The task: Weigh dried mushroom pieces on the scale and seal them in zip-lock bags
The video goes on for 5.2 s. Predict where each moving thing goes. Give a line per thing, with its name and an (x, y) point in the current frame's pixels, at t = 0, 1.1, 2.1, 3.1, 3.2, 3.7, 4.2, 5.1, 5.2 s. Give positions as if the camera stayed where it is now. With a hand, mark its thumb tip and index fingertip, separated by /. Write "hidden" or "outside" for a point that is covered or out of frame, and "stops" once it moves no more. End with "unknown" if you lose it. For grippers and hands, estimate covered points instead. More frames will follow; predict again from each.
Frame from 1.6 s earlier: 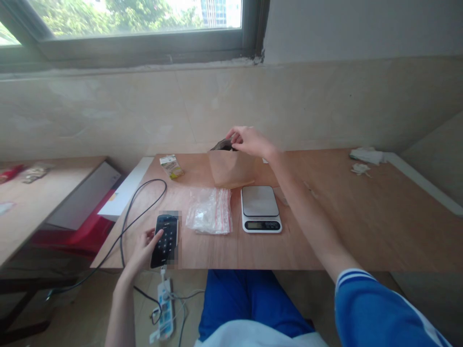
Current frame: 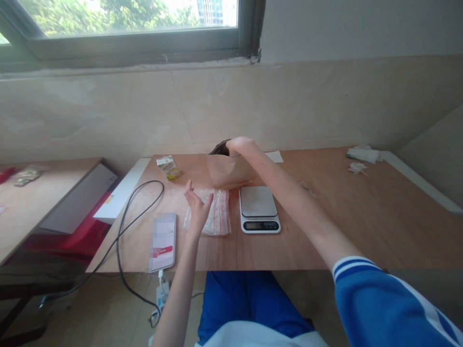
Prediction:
brown kraft paper pouch: hidden (230, 161) (234, 171) (242, 181) stops
round pale dried mushroom piece: hidden (252, 173) (258, 194) stops
dark and tan dried mushroom piece: hidden hidden hidden hidden hidden (251, 186) (265, 204) hidden hidden
left hand: (212, 194)/(191, 180) (213, 173)/(208, 166) (228, 154)/(223, 148) (232, 171)/(231, 172) (232, 171)/(232, 172) (227, 171)/(226, 171) (226, 173)/(225, 173) (234, 181)/(234, 179) (235, 181)/(235, 179)

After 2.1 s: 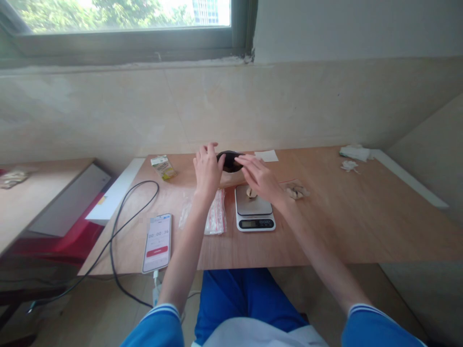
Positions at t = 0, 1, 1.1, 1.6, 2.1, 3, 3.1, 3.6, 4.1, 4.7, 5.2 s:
brown kraft paper pouch: (229, 170) (237, 180) stops
dark and tan dried mushroom piece: hidden hidden hidden (246, 184) (260, 202) hidden hidden hidden hidden hidden hidden
long dark dried mushroom slice: hidden hidden hidden hidden hidden hidden hidden (243, 190) (249, 206) stops
left hand: (223, 153)/(218, 147) (227, 170)/(226, 171) (227, 170)/(227, 171) (222, 170)/(221, 170) (221, 172)/(220, 172) (229, 180)/(229, 178) (230, 180)/(230, 178) (228, 181)/(228, 180) (225, 182)/(225, 180) (230, 185)/(230, 184) (232, 184)/(232, 182)
right hand: (246, 169)/(234, 161) (236, 178)/(233, 177) (237, 179)/(233, 177) (242, 192)/(241, 178) (253, 207)/(258, 198) (237, 187)/(233, 182) (238, 186)/(234, 182) (248, 194)/(244, 193) (258, 203)/(258, 204) (253, 195)/(246, 199) (237, 184)/(227, 184)

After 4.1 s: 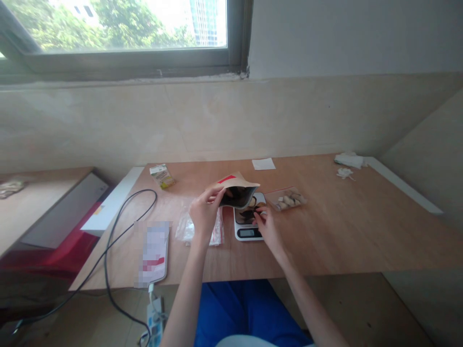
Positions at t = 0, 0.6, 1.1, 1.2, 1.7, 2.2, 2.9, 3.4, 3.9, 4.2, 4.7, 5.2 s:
brown kraft paper pouch: (235, 190) (235, 190) (234, 188) (235, 188) (234, 188) (235, 184) (222, 168) stops
clear zip-lock bag with red seal: hidden hidden hidden hidden hidden hidden hidden (203, 218) (220, 207) (223, 202) (232, 196) (223, 206)
orange-brown dried mushroom slice: hidden hidden hidden hidden hidden (264, 204) (262, 215) stops
left hand: (223, 191)/(223, 189) (228, 194)/(228, 192) (230, 192)/(230, 191) (231, 192)/(231, 191) (230, 191)/(230, 190) (223, 177)/(222, 179) (200, 171)/(196, 163) (208, 226)/(210, 217) (219, 217)/(218, 208) (227, 210)/(224, 197) (214, 203)/(217, 195) (213, 203)/(214, 195)
right hand: (256, 212)/(256, 212) (250, 204)/(244, 208) (235, 193)/(225, 192) (236, 193)/(227, 191) (238, 195)/(226, 192) (267, 209)/(268, 198) (270, 211)/(271, 207) (278, 220)/(273, 218) (243, 218)/(242, 210) (239, 202)/(239, 202) (253, 195)/(253, 193) (267, 212)/(269, 205)

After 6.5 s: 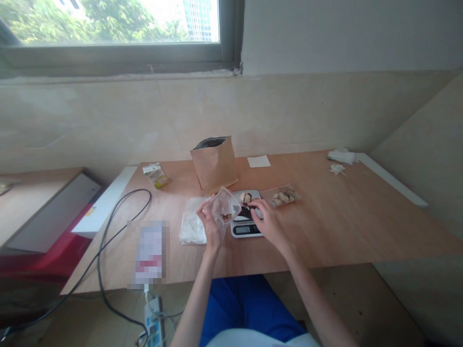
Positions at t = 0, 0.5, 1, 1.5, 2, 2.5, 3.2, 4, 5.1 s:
clear zip-lock bag with red seal: (224, 211) (222, 211) (225, 211) (226, 210) (228, 212) (228, 214) (226, 212) (234, 211) (244, 226)
round pale dried mushroom piece: (246, 198) (246, 198) (246, 198) (246, 198) (246, 198) (246, 198) (238, 193) (227, 204) (229, 228)
dark and tan dried mushroom piece: (254, 203) (254, 203) (254, 203) (254, 203) (248, 199) (231, 220) hidden hidden hidden
long dark dried mushroom slice: (245, 213) (244, 214) (230, 206) (221, 207) (225, 206) (224, 206) hidden hidden hidden
left hand: (206, 209)/(208, 204) (205, 213)/(206, 206) (209, 214)/(210, 205) (207, 213)/(208, 205) (209, 216)/(210, 209) (208, 217)/(208, 211) (207, 214)/(207, 206) (215, 217)/(214, 205) (218, 210)/(221, 213)
right hand: (252, 209)/(247, 206) (251, 218)/(244, 215) (242, 205)/(237, 205) (251, 198)/(251, 190) (248, 202)/(252, 192) (251, 194)/(243, 191) (238, 194)/(239, 189) (239, 211)/(243, 202) (276, 209)/(264, 205)

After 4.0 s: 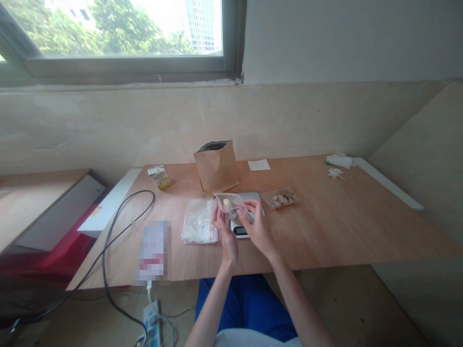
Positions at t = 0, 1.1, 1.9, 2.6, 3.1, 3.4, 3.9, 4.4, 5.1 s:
clear zip-lock bag with red seal: (234, 211) (244, 225) (245, 226) (247, 227) (246, 225) (247, 226) (248, 228) (247, 229) (246, 231)
round pale dried mushroom piece: (228, 204) (230, 227) (231, 227) (235, 230) (234, 228) (235, 229) (234, 230) hidden hidden
left hand: (217, 217)/(216, 206) (220, 210)/(222, 213) (219, 214)/(222, 217) (225, 217)/(226, 218) (226, 215)/(229, 216) (231, 216)/(233, 217) (229, 216)/(231, 219) (234, 219)/(235, 220) (240, 223)/(240, 225)
right hand: (239, 211)/(243, 203) (275, 209)/(263, 206) (274, 209)/(264, 214) (268, 213)/(267, 212) (263, 215)/(259, 213) (264, 214)/(262, 212) (265, 215)/(262, 216) (256, 218)/(253, 217) (256, 221)/(251, 220)

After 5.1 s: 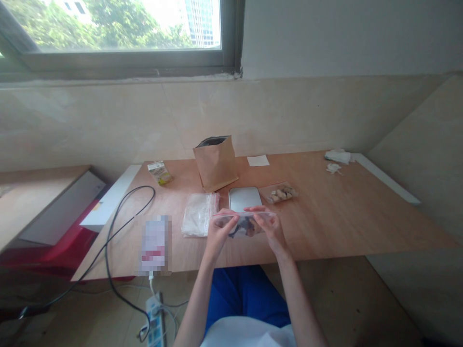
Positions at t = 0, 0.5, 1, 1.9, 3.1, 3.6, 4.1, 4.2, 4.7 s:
clear zip-lock bag with red seal: (245, 224) (243, 225) (244, 223) (243, 222) (244, 222) (245, 221) (248, 219) (250, 218) (285, 204)
round pale dried mushroom piece: hidden hidden hidden hidden hidden hidden (235, 223) (237, 222) (278, 210)
right hand: (254, 214)/(250, 213) (251, 214)/(249, 215) (253, 213)/(250, 212) (245, 213)/(246, 212) (247, 212)/(245, 214) (250, 208)/(246, 211) (272, 197)/(254, 207) (274, 195)/(259, 205) (294, 183)/(301, 182)

